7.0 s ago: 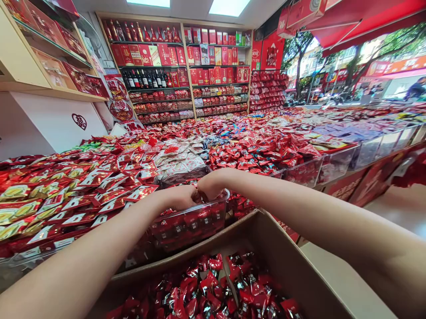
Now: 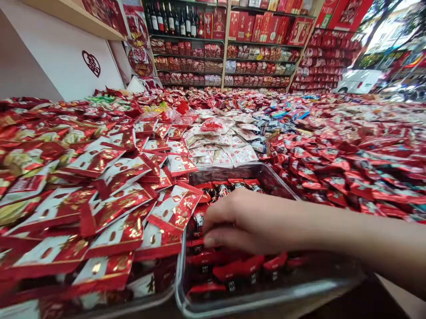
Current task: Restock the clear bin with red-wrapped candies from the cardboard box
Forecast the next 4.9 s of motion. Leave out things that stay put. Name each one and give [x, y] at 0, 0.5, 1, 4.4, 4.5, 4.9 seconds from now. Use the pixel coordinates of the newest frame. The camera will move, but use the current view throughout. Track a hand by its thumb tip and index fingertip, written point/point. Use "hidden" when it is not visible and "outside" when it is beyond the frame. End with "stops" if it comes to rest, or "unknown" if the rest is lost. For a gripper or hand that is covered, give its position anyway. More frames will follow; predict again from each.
right hand: [214, 243]/[213, 245] [214, 269]/[206, 262] [265, 306]/[247, 271] [263, 260]/[238, 243] [263, 261]/[238, 243] [278, 264]/[251, 252]

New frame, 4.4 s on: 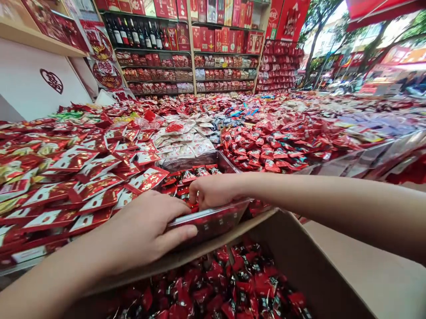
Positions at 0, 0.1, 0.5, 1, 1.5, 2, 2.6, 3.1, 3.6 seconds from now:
red-and-black wrapped candy: hidden hidden hidden hidden hidden hidden hidden [231, 291] [245, 273]
right hand: [205, 210]/[192, 207] [205, 211]/[193, 208] [211, 208]/[198, 208] [207, 208]/[201, 210] [206, 209]/[203, 210] [213, 201]/[204, 205] [214, 301]/[214, 282] [225, 289]/[228, 287] [256, 277]/[241, 258]

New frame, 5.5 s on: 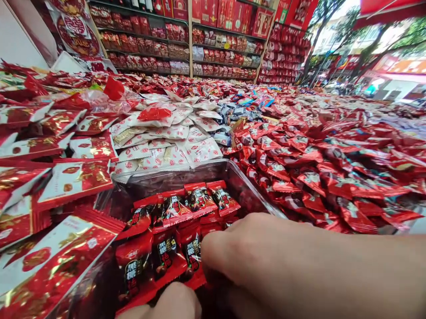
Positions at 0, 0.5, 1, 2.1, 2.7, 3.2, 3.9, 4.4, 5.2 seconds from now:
red-and-black wrapped candies: hidden hidden hidden hidden outside outside [306, 315] [235, 292] [252, 291]
right hand: [242, 306]/[231, 310] [236, 315]/[213, 292] unknown

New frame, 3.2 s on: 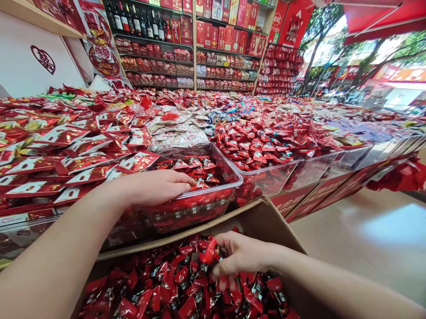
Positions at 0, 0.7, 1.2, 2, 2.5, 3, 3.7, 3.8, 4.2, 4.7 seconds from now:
red-and-black wrapped candies: [211, 253] [213, 164] [201, 179] [208, 182] hidden hidden hidden hidden hidden hidden
right hand: [214, 283]/[208, 269] [224, 166]/[216, 162] [209, 176]/[208, 184] [216, 184]/[216, 185] [220, 184]/[220, 186] [225, 181]/[220, 183] [210, 187]/[205, 185] [210, 188]/[205, 187] [212, 187]/[204, 190] [212, 187]/[208, 184]

